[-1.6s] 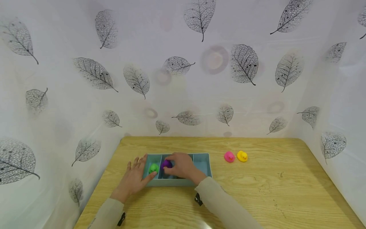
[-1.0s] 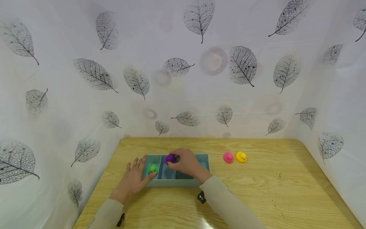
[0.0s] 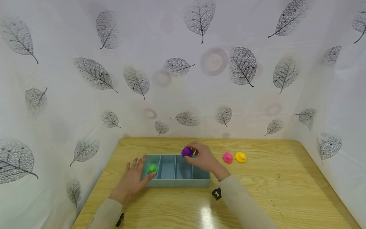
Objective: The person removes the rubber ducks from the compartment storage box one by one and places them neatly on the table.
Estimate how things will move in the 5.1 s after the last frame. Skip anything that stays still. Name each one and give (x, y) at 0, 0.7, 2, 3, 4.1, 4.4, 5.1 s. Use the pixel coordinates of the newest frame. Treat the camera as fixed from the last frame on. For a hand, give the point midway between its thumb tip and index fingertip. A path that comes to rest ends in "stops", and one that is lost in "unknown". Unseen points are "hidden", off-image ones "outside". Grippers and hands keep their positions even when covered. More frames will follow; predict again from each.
purple rubber duck: (187, 152) (197, 151) (227, 149) (246, 149) (255, 154) (255, 156) (254, 158)
right hand: (184, 155) (195, 152) (226, 148) (246, 149) (256, 155) (255, 156) (254, 158)

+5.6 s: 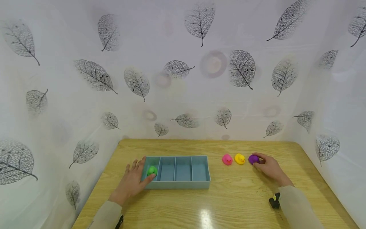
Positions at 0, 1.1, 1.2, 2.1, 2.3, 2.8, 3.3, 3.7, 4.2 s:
right hand: (253, 160) (253, 158) (253, 156) (230, 149) (223, 149) (201, 153) (181, 159) (170, 164) (161, 166)

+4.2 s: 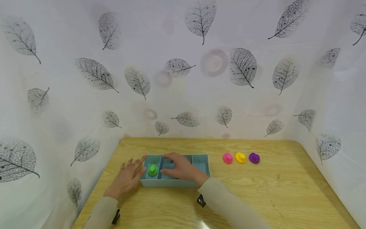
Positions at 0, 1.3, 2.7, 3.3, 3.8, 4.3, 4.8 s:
green rubber duck: (153, 170) (153, 170) (151, 170) (151, 169) (152, 167) (152, 162) (159, 157)
right hand: (161, 164) (152, 168) (150, 170) (150, 173) (150, 171) (150, 163) (155, 159)

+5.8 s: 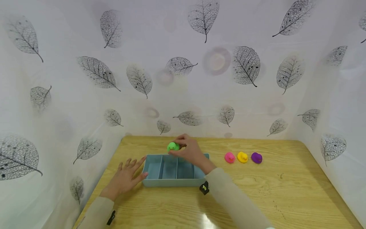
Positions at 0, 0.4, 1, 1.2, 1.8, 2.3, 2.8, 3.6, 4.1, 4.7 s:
green rubber duck: (173, 148) (183, 145) (201, 146) (205, 146) (221, 147) (234, 146) (249, 147) (266, 150) (272, 152) (271, 155)
right hand: (170, 148) (179, 146) (197, 145) (202, 145) (218, 147) (232, 146) (246, 146) (264, 148) (271, 151) (271, 155)

